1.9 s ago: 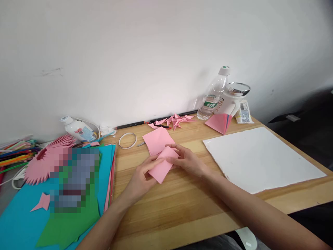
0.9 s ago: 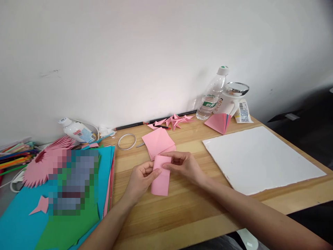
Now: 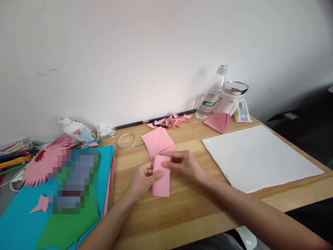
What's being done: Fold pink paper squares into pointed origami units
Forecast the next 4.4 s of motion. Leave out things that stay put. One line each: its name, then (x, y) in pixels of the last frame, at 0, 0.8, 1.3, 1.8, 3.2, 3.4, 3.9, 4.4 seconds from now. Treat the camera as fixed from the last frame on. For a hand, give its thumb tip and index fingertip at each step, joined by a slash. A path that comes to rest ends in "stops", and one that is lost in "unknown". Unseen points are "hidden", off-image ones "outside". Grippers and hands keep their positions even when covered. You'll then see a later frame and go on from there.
pink paper square: (161, 176) (158, 173) (161, 168) (161, 168) (160, 173) (160, 174) (162, 177) (162, 178)
right hand: (163, 166)/(158, 156) (161, 169)/(157, 158) (164, 165)/(162, 159) (164, 165)/(162, 158) (163, 172)/(165, 167) (163, 172)/(166, 171) (166, 162)/(168, 166) (166, 161)/(166, 164)

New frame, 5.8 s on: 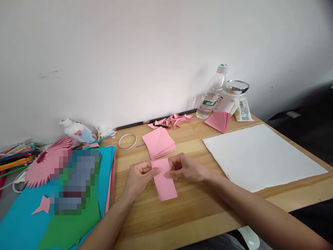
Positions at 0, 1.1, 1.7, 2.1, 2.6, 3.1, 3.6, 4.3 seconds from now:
pink paper square: (164, 179) (162, 171) (165, 198) (166, 196) (165, 180) (168, 185) (164, 172) (168, 181)
left hand: (163, 171)/(162, 169) (161, 166)/(162, 176) (168, 186)/(153, 193) (171, 186)/(152, 193) (166, 175)/(158, 186) (167, 176)/(164, 183) (165, 169)/(164, 181) (169, 176)/(165, 189)
right hand: (165, 178)/(173, 176) (164, 170)/(172, 170) (166, 185)/(164, 182) (174, 170)/(171, 170) (167, 167)/(166, 165) (167, 179)/(167, 178) (166, 168)/(168, 167) (167, 174)/(167, 169)

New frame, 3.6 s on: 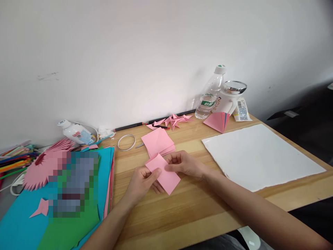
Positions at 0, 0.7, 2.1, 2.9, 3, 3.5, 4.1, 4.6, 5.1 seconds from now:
pink paper square: (163, 174) (167, 182) (167, 186) (167, 183) (166, 180) (161, 171) (160, 166) (157, 163) (159, 162)
left hand: (165, 170)/(164, 182) (168, 177)/(165, 191) (167, 181)/(164, 194) (167, 178)/(165, 193) (167, 176)/(164, 189) (162, 167)/(162, 178) (166, 174)/(166, 166) (162, 167)/(159, 161) (159, 168)/(159, 164)
right hand: (165, 169)/(167, 168) (166, 175)/(166, 170) (164, 162)/(172, 166) (165, 160)/(172, 167) (164, 163)/(167, 169) (162, 167)/(166, 164) (159, 181)/(157, 163) (162, 171)/(155, 166) (170, 149)/(169, 162)

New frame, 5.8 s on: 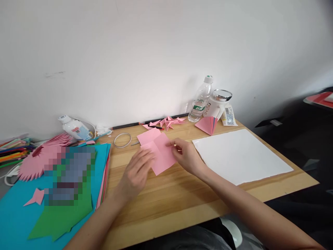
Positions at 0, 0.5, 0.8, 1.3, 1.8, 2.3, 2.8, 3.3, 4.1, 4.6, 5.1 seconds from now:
pink paper square: (159, 154) (167, 171) (165, 169) (166, 167) (166, 158) stops
left hand: (146, 167)/(160, 161) (164, 187)/(170, 182) (165, 181)/(165, 174) (171, 200)/(172, 184) (163, 187)/(173, 176) (161, 187)/(173, 175) (163, 188)/(172, 177) (166, 190)/(172, 177) (165, 193)/(174, 179) (166, 192)/(174, 179) (173, 203)/(175, 180)
right hand: (175, 150)/(167, 147) (180, 172)/(171, 170) (173, 183)/(174, 186) (174, 179)/(172, 178) (176, 173)/(170, 171) (176, 172)/(172, 171) (176, 170)/(173, 171) (176, 168)/(169, 152) (177, 172)/(168, 152) (176, 171)/(168, 166) (176, 171)/(171, 172)

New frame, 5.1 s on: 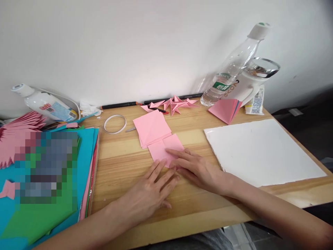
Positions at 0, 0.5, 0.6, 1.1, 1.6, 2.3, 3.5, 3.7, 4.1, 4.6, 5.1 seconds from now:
pink paper square: (166, 151) (167, 152) (166, 152) (166, 152) (168, 153) (164, 150) (171, 163) (172, 162) (168, 157) (167, 156) (171, 156)
left hand: (173, 206)/(177, 179) (173, 206)/(179, 179) (174, 207)/(180, 179) (172, 212)/(186, 188) (168, 208)/(186, 190) (173, 227)/(176, 177) (164, 184)/(167, 176) (162, 180)/(167, 172) (160, 185)/(167, 178) (164, 186)/(169, 176) (165, 184)/(171, 175)
right hand: (180, 170)/(174, 171) (187, 173)/(165, 170) (185, 173)/(164, 170) (184, 173)/(165, 170) (201, 176)/(178, 177) (178, 169)/(168, 172) (187, 189)/(178, 183) (180, 183)/(178, 185) (175, 164)/(178, 168) (173, 162)/(175, 162) (188, 189)/(172, 173)

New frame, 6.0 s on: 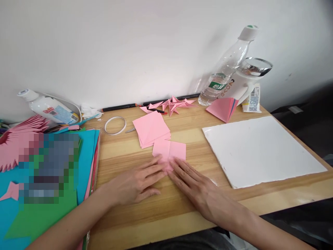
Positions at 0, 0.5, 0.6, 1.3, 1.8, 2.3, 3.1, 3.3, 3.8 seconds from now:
left hand: (159, 191)/(170, 173) (160, 192)/(171, 175) (160, 193)/(170, 175) (158, 191)/(168, 176) (161, 192)/(170, 174) (166, 195)/(169, 176) (166, 195)/(165, 180) stops
right hand: (189, 188)/(168, 173) (188, 188)/(167, 174) (189, 188)/(168, 173) (189, 185)/(169, 172) (187, 184)/(169, 172) (187, 182)/(171, 172) (195, 178)/(179, 170) (192, 175)/(178, 169) (188, 156)/(185, 155)

